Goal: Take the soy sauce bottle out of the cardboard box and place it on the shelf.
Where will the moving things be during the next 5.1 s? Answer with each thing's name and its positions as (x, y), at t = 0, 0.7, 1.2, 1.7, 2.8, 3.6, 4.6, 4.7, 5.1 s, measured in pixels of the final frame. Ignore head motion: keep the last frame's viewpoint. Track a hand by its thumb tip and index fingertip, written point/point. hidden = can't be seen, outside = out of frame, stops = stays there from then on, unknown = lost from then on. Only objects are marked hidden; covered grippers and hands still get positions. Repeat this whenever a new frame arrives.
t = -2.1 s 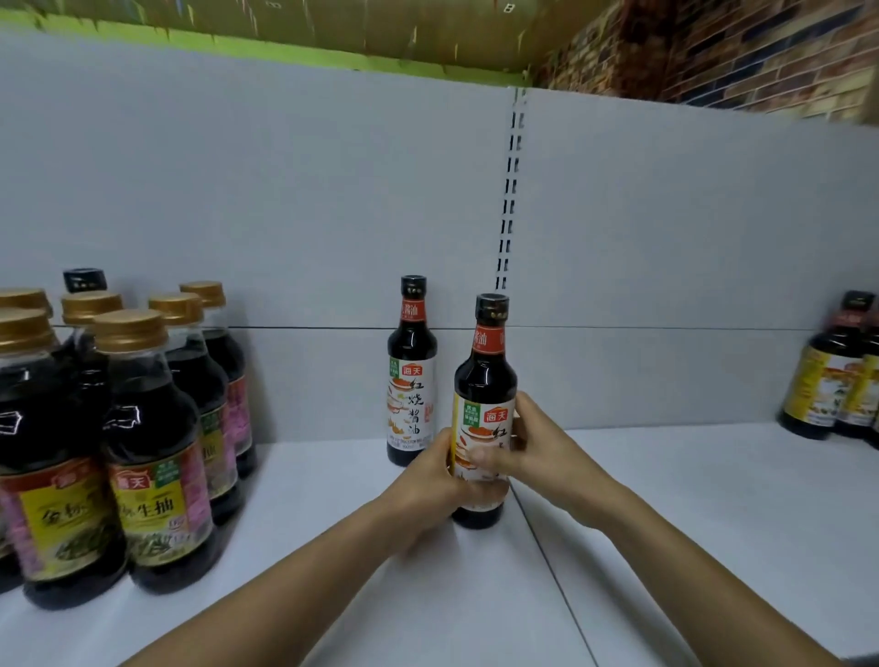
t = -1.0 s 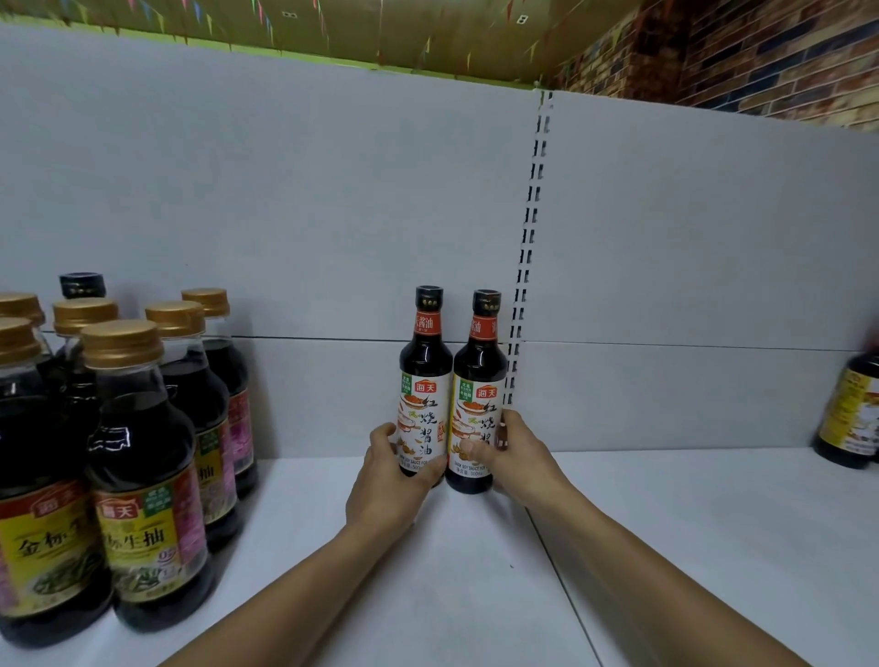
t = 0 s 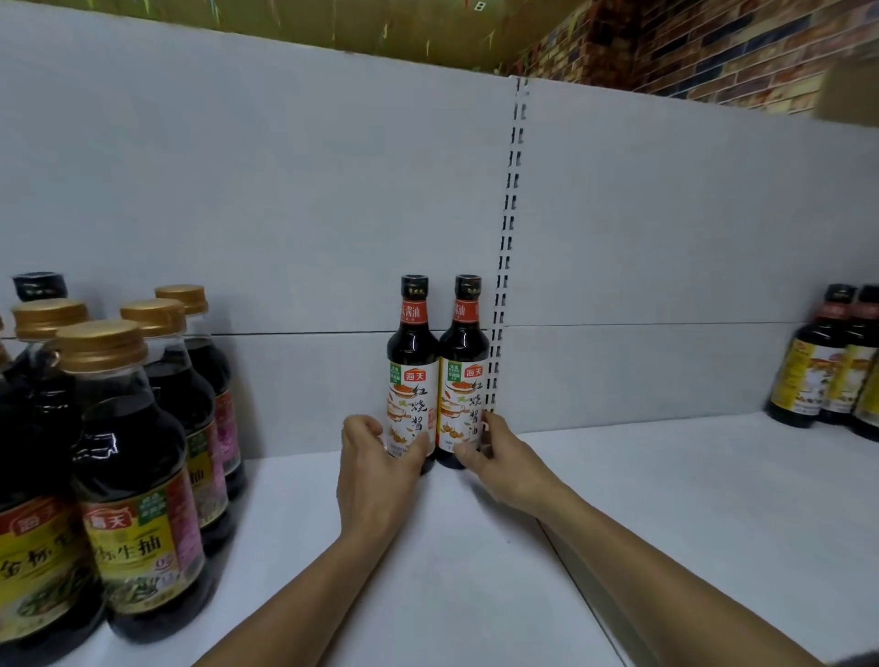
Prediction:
left hand: (421, 430)/(378, 431) (494, 462)/(486, 477) (804, 563)/(790, 519) outside outside outside outside outside outside
right hand: (458, 444)/(472, 410) (524, 480)/(531, 448) (800, 554)/(780, 505) outside outside outside outside outside outside

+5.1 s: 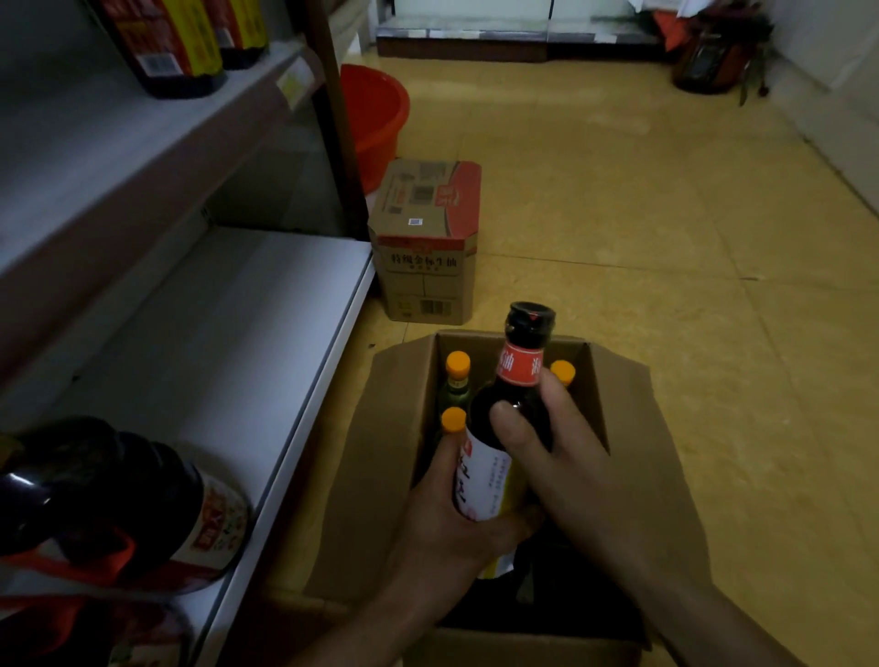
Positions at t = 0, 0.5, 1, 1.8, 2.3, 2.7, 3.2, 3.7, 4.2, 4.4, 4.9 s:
dark soy sauce bottle with white label and black cap: (503, 443) (501, 428) (496, 426) (498, 435) (494, 420) (491, 433) (541, 549) hidden hidden hidden hidden
left hand: (528, 521)/(499, 437) (524, 528)/(515, 445) (537, 522)/(509, 449) (530, 523)/(501, 461) (518, 499)/(496, 446) (541, 534)/(488, 460) outside/(525, 603) unknown
right hand: (499, 414)/(498, 361) (495, 412)/(499, 360) (495, 414)/(496, 352) (502, 441)/(491, 407) (499, 431)/(490, 394) (486, 458)/(492, 404) (552, 601)/(544, 520) unknown

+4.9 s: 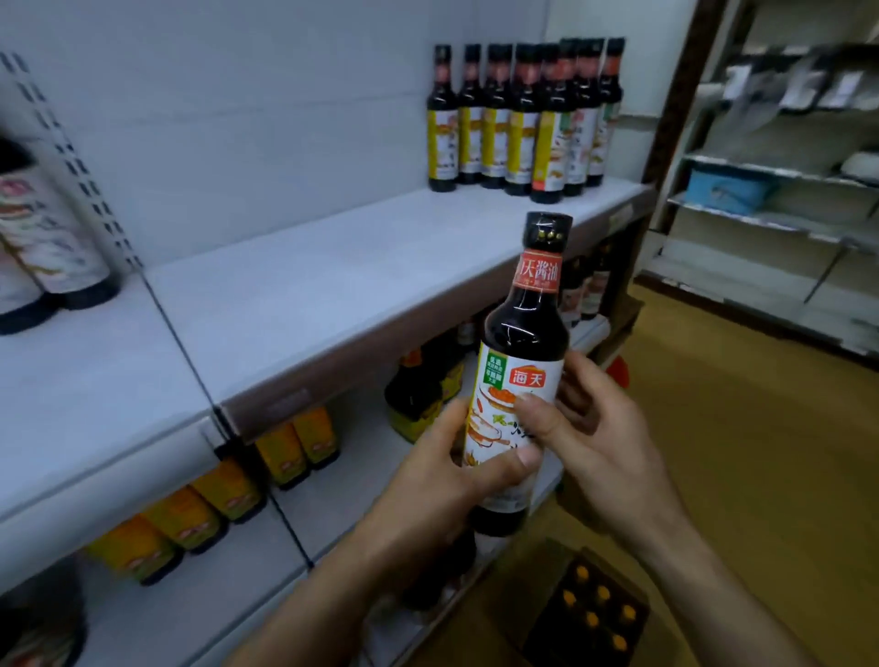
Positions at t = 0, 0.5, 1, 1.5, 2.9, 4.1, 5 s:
dark soy sauce bottle with white label and black cap: (519, 378) (158, 201) outside outside outside outside hidden
left hand: (527, 454)/(513, 409) (237, 288)/(229, 252) (68, 287)/(56, 254) (33, 301)/(14, 269) outside (167, 265)/(138, 190) (603, 466)/(603, 420)
right hand: (524, 408)/(528, 350) (192, 236)/(198, 187) outside outside outside (136, 227)/(140, 197) (628, 434)/(629, 418)

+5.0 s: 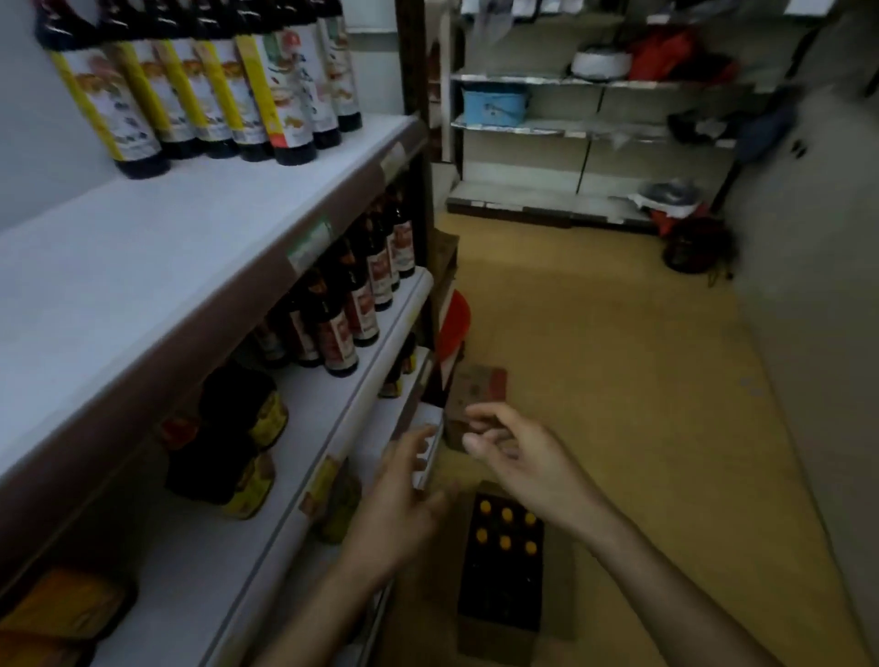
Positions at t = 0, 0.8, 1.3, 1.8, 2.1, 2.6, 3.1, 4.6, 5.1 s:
dark soy sauce bottle with white label and black cap: hidden hidden hidden (524, 581) (522, 579) (525, 578) (524, 565) (526, 537) (517, 542)
left hand: (455, 472)/(440, 417) (493, 564)/(488, 534) (500, 574)/(500, 550) (512, 578)/(515, 554) (510, 578)/(514, 556) (517, 581)/(520, 554) (532, 586)/(531, 545) (527, 580)/(520, 550) (515, 585)/(521, 563)
right hand: (466, 430)/(463, 405) (507, 553)/(510, 540) (508, 571)/(509, 555) (524, 575)/(524, 555) (523, 574)/(521, 560) (523, 574)/(523, 556) (524, 555)/(534, 535) (525, 535)/(535, 515) (525, 543)/(510, 531)

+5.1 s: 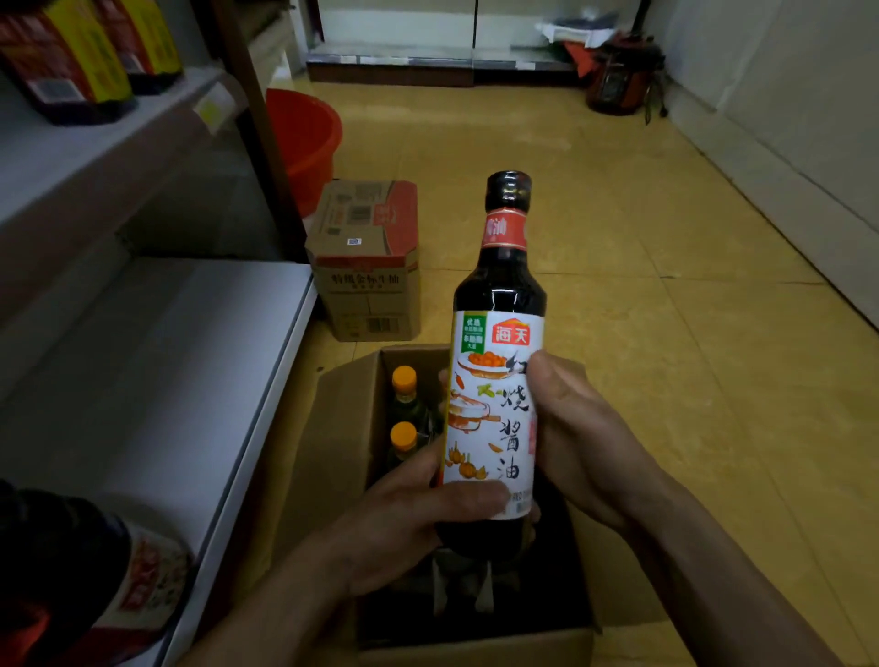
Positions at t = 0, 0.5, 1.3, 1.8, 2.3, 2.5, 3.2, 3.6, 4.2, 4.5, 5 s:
dark soy sauce bottle with white label and black cap: (496, 371) (472, 358) (435, 352) (462, 483) (517, 609) hidden hidden hidden hidden hidden hidden
left hand: (518, 504)/(514, 446) (510, 460)/(484, 404) (473, 461)/(440, 396) (512, 644)/(445, 555) unknown
right hand: (524, 358)/(466, 359) (482, 375)/(459, 352) (435, 369)/(427, 345) (459, 511)/(443, 476) outside/(459, 580) unknown

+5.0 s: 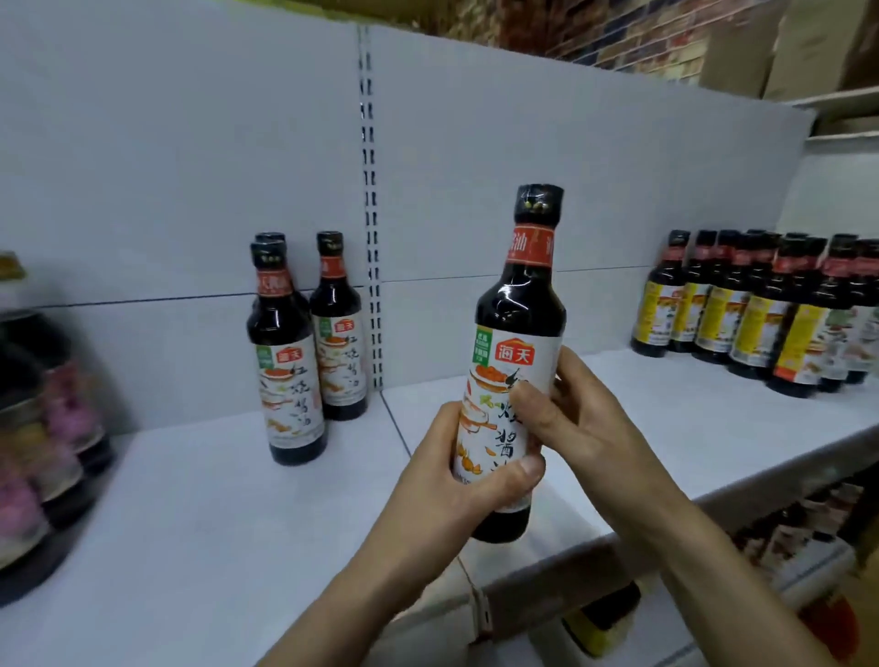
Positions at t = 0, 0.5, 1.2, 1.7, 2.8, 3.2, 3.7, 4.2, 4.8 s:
dark soy sauce bottle with white label and black cap: (514, 369) (405, 388) (374, 377) (358, 366) (352, 358) (350, 356) (346, 352) stops
left hand: (540, 461)/(507, 406) (430, 461)/(407, 415) (398, 444)/(377, 398) (299, 373)/(250, 342) (309, 403)/(275, 372) (311, 401)/(277, 371) (310, 403)/(275, 369) (310, 404)/(275, 369) (294, 381)/(245, 357)
right hand: (521, 393)/(508, 350) (402, 413)/(395, 378) (348, 413)/(360, 360) (334, 393)/(349, 346) (331, 426)/(350, 373) (340, 422)/(359, 374) (336, 412)/(357, 367) (339, 412)/(355, 370) (335, 407)/(357, 356)

